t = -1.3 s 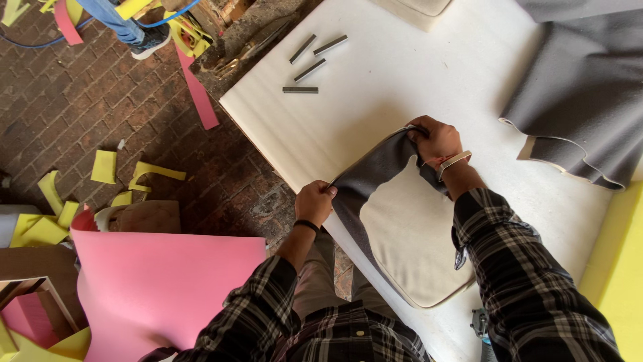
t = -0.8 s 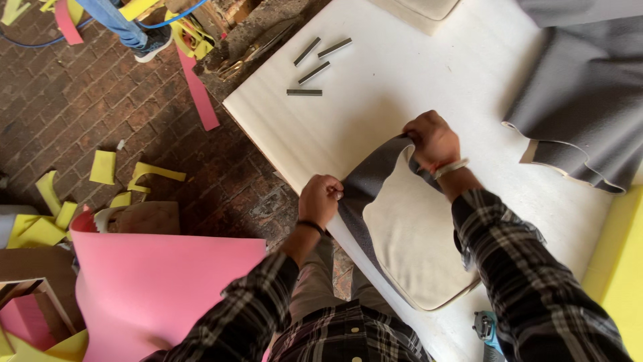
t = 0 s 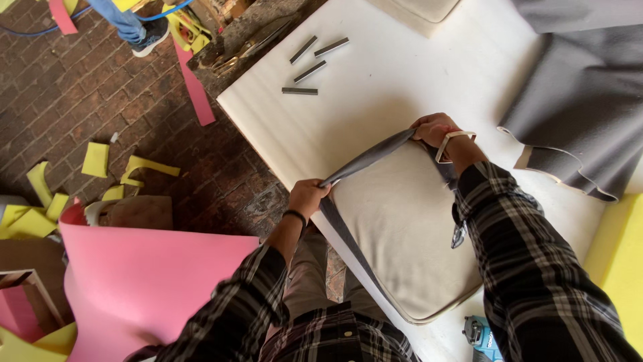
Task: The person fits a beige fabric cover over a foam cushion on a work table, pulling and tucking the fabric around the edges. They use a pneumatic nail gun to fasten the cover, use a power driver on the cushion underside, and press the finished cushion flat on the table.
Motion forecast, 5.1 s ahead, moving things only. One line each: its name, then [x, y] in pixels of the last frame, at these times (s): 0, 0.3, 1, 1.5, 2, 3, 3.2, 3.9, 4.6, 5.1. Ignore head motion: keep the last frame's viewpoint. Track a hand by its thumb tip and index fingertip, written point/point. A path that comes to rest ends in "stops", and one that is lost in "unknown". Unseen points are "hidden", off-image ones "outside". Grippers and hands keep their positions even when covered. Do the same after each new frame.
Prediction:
foam cushion with beige fabric cover: [404, 227] [397, 227] [458, 246] [448, 291] [469, 335] [480, 307] [479, 302] [432, 223] [402, 234] [388, 230]
left hand: [332, 181]/[334, 186] [331, 180]/[329, 184] [410, 124]/[417, 134] [446, 232]/[449, 212] [494, 252]/[487, 252] [627, 301]/[629, 297] [491, 222]/[500, 181] [423, 188]/[463, 163] [392, 261]/[387, 239] [391, 255]/[389, 242]
right hand: [407, 131]/[402, 131] [400, 133]/[402, 134] [612, 239]/[625, 206] [586, 312]/[597, 296] [577, 325]/[577, 294] [589, 305]/[594, 316] [624, 314]/[596, 305] [438, 244]/[431, 267] [418, 258]/[425, 239] [432, 251]/[445, 224]

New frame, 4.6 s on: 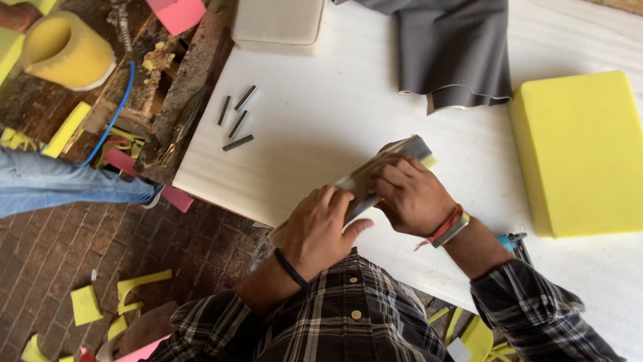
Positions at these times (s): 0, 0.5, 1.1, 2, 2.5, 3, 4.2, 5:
foam cushion with beige fabric cover: [354, 193] [345, 197] [359, 184] [369, 199] [329, 149] [318, 139] [329, 148] [371, 176]
left hand: [360, 218]/[347, 203] [358, 215]/[351, 206] [372, 201]/[380, 173] [406, 193]/[393, 169] [363, 145]/[368, 142] [346, 148]/[325, 130] [253, 177]/[233, 192] [351, 189]/[359, 166]
right hand: [374, 204]/[368, 186] [384, 195]/[379, 169] [436, 185]/[432, 181] [429, 231]/[383, 141] [386, 159]/[383, 119] [382, 141]/[380, 134] [418, 149]/[427, 146] [461, 191]/[464, 172]

